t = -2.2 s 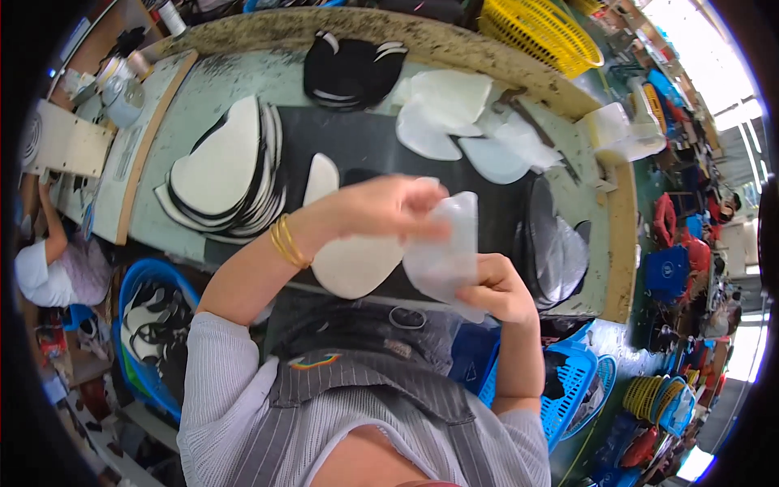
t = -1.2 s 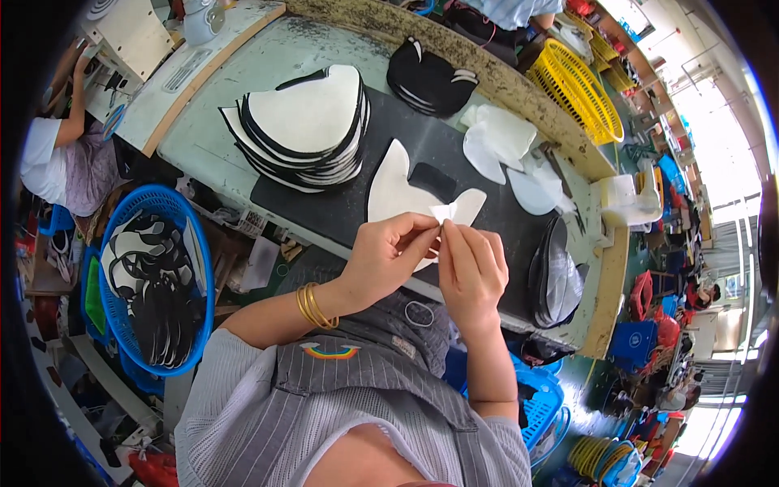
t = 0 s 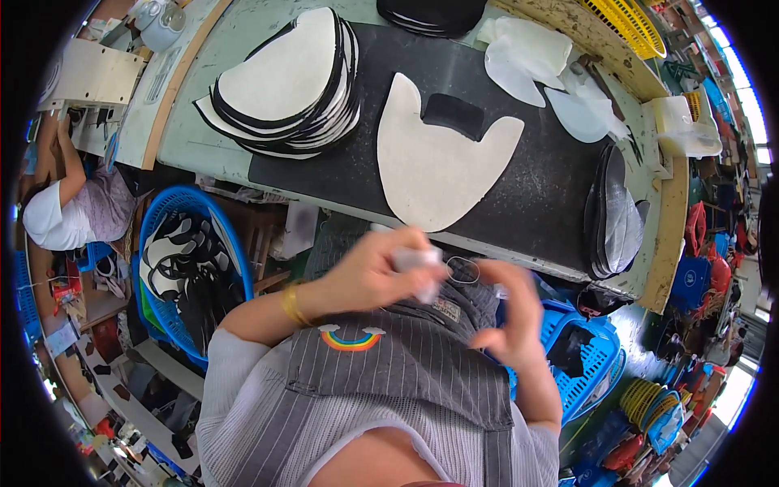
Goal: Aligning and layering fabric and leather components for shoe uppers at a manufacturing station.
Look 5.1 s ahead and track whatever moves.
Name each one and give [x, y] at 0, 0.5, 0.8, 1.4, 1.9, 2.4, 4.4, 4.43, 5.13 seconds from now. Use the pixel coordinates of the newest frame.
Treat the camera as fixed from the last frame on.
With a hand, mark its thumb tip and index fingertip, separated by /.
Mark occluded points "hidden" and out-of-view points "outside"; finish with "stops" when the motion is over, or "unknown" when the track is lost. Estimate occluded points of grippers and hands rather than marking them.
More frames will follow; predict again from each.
translucent white adhesive sheet: [416, 262] [450, 215] [454, 228] [448, 238] [445, 232] [437, 201] [441, 209] [443, 207] [431, 212]
left hand: [429, 282]/[422, 273] [412, 203]/[409, 191] [444, 208]/[451, 173] [442, 221]/[442, 224] [436, 216]/[430, 204] [397, 177]/[392, 165] [405, 250]/[429, 224] [405, 253]/[429, 225] [496, 209]/[490, 174]
right hand: [456, 321]/[483, 267] [465, 217]/[460, 206] [456, 226]/[459, 198] [445, 254]/[451, 206] [457, 241]/[458, 211] [452, 203]/[456, 200] [471, 205]/[479, 202] [471, 204]/[482, 200] [594, 141]/[589, 126]

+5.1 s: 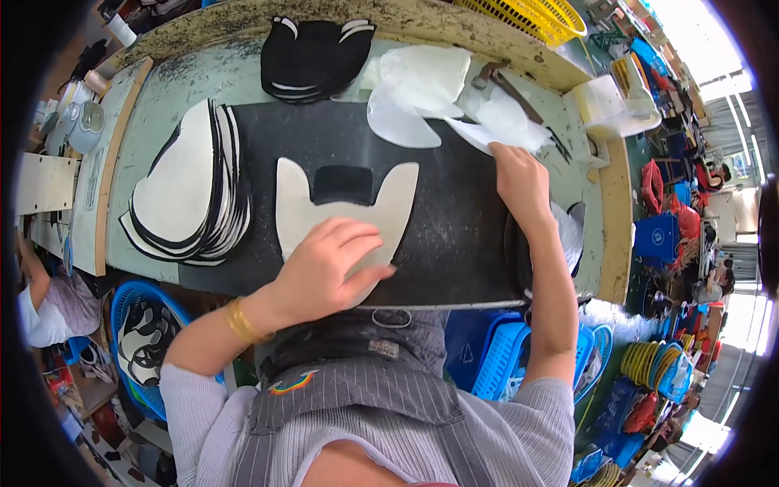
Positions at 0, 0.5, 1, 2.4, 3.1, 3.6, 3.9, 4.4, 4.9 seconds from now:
pale blue half-moon toe stiffener: [482, 135] [484, 114] [321, 268] [316, 280] [297, 308] stops
black fabric lining piece: [562, 237] [562, 237] [562, 237] [561, 233] [575, 240] [311, 226] [304, 243] [260, 233] [343, 312]
clear plastic backing film: hidden hidden hidden hidden hidden hidden hidden [316, 278] [383, 281]
left hand: [388, 281]/[376, 244] [376, 136]/[391, 131] [286, 250]/[285, 230] [399, 312]/[388, 273] [543, 311]/[546, 262] [335, 277]/[349, 258] [329, 286]/[346, 264] [338, 316]/[352, 294] [353, 336]/[349, 302]
right hand: [499, 161]/[491, 147] [520, 124]/[512, 118] [371, 250]/[374, 221] [560, 240]/[557, 241] [566, 253]/[570, 245] [365, 293]/[339, 272] [354, 299]/[331, 290] [357, 327]/[350, 329] [408, 256]/[404, 262]

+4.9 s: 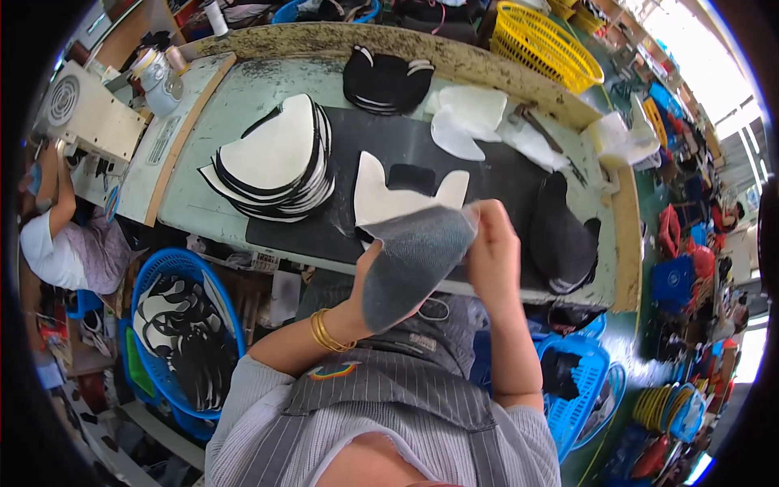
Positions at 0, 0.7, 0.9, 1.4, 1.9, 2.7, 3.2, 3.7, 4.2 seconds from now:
black fabric lining piece: [414, 258] [470, 238] [433, 279] [404, 237] [403, 205] [411, 204] [404, 210] [397, 206] [397, 206]
clear plastic backing film: [453, 229] [492, 341] hidden hidden hidden hidden hidden hidden hidden
left hand: [426, 268]/[428, 237] [457, 252]/[459, 240] [454, 372]/[446, 346] [381, 231]/[387, 225] [368, 203]/[364, 184] [428, 276]/[421, 234] [357, 246]/[380, 227] [378, 208]/[386, 187] [391, 244]/[386, 186]
right hand: [470, 217]/[467, 221] [514, 336]/[518, 324] [484, 265]/[443, 264] [457, 248]/[443, 243] [439, 228]/[442, 221] [446, 215]/[458, 202] [445, 259]/[426, 233] [403, 258]/[390, 227] [430, 229]/[434, 186]

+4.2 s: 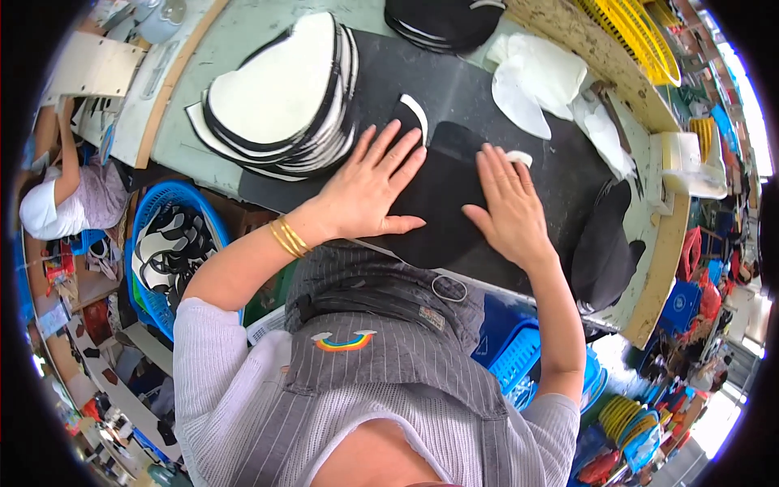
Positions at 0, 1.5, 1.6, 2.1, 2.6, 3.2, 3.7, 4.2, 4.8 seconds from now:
white U-shaped shoe upper: [275, 85] [469, 174] [439, 190] [440, 198] stops
translucent white adhesive sheet: [519, 106] [519, 106] [515, 104] [543, 131] [571, 344] [527, 267] [491, 271] [504, 286] [577, 207]
white backing sheet: hidden hidden hidden hidden hidden hidden hidden [527, 231] [584, 212]
left hand: [415, 220]/[422, 149] [444, 262]/[455, 239] [433, 271]/[430, 249] [522, 122]/[521, 111] [503, 307]/[527, 292] [487, 259]/[505, 249] [488, 267]/[499, 256] [500, 259]/[507, 247] [541, 182]/[526, 184]
right hand: [467, 212]/[483, 160] [531, 112]/[533, 112] [524, 131]/[546, 123] [572, 177]/[591, 159] [538, 259]/[574, 214] [505, 265]/[515, 256] [496, 272]/[508, 261] [538, 261]/[547, 254] [618, 235]/[610, 235]

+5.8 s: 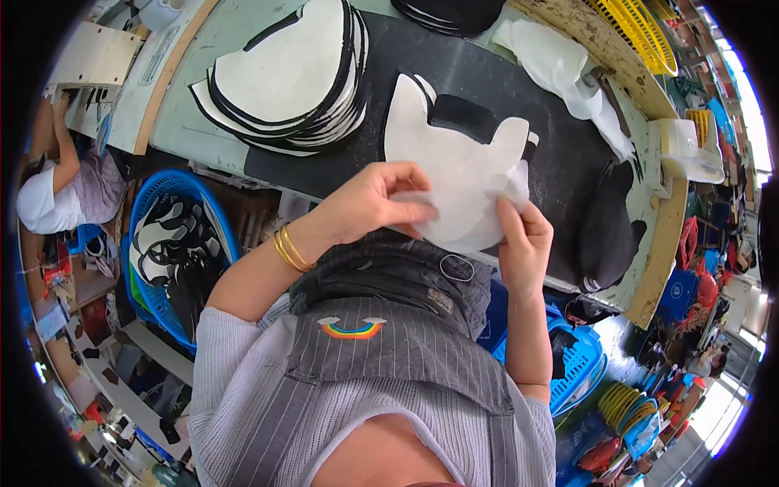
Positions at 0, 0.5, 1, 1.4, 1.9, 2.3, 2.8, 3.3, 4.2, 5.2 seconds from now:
translucent white adhesive sheet: [465, 215] [441, 207] [471, 206] [457, 211] [457, 211] [457, 211] hidden hidden hidden hidden
pale blue half-moon toe stiffener: hidden hidden hidden [608, 120] [665, 141] [523, 181] [439, 210] [444, 210] [407, 193] [407, 193]
black fabric lining piece: [609, 229] [609, 229] [609, 229] [609, 229] [609, 229] [609, 229] [609, 229] [615, 231] [551, 171] [475, 153]
left hand: [429, 215]/[430, 201] [406, 200]/[402, 174] [447, 281]/[467, 217] [471, 266]/[487, 207] [557, 136]/[558, 101] [503, 154]/[505, 144] [400, 189]/[399, 176] [452, 262]/[462, 221] [537, 204]/[544, 201] [518, 216]/[516, 212]
right hand: [502, 202]/[493, 192] [469, 214]/[471, 217] [490, 199]/[490, 202] [598, 166]/[604, 169] [682, 172]/[680, 170] [572, 190]/[563, 187] [478, 216]/[479, 224] [596, 256]/[614, 247] [549, 213]/[556, 197] [528, 220]/[537, 216]

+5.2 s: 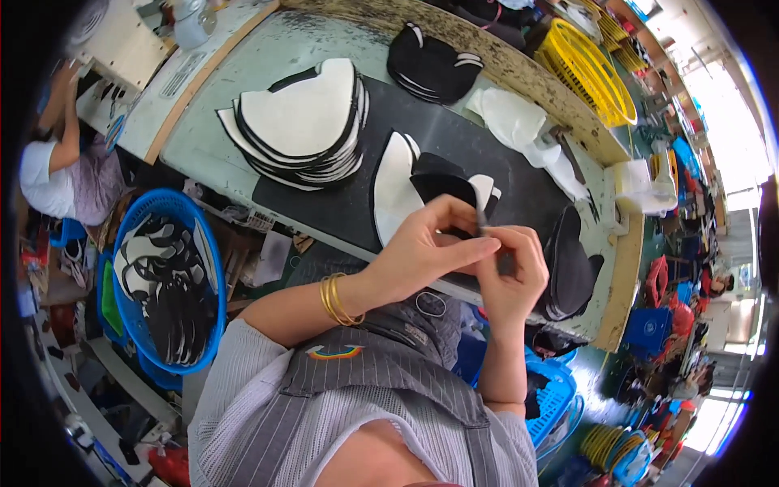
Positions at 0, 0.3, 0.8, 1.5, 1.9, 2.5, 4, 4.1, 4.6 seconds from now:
black fabric lining piece: [448, 192] [428, 203] [433, 218] [456, 224] [459, 308] [486, 236] [424, 216] [423, 219] [435, 229]
clear plastic backing film: hidden hidden [473, 236] [468, 221] [488, 330] [476, 322] hidden hidden hidden
left hand: [481, 232]/[479, 231] [485, 255]/[467, 253] [494, 253]/[470, 243] [457, 216]/[465, 230] [451, 265]/[449, 271] [482, 284]/[500, 271] [402, 176]/[397, 163] [400, 180]/[397, 166] [429, 211]/[448, 183]
right hand: [489, 240]/[496, 234] [492, 243]/[496, 239] [493, 248]/[494, 246] [461, 240]/[462, 240] [521, 324]/[507, 332] [479, 341]/[460, 329] [459, 219]/[462, 212] [458, 220]/[462, 214] [459, 217]/[469, 221]

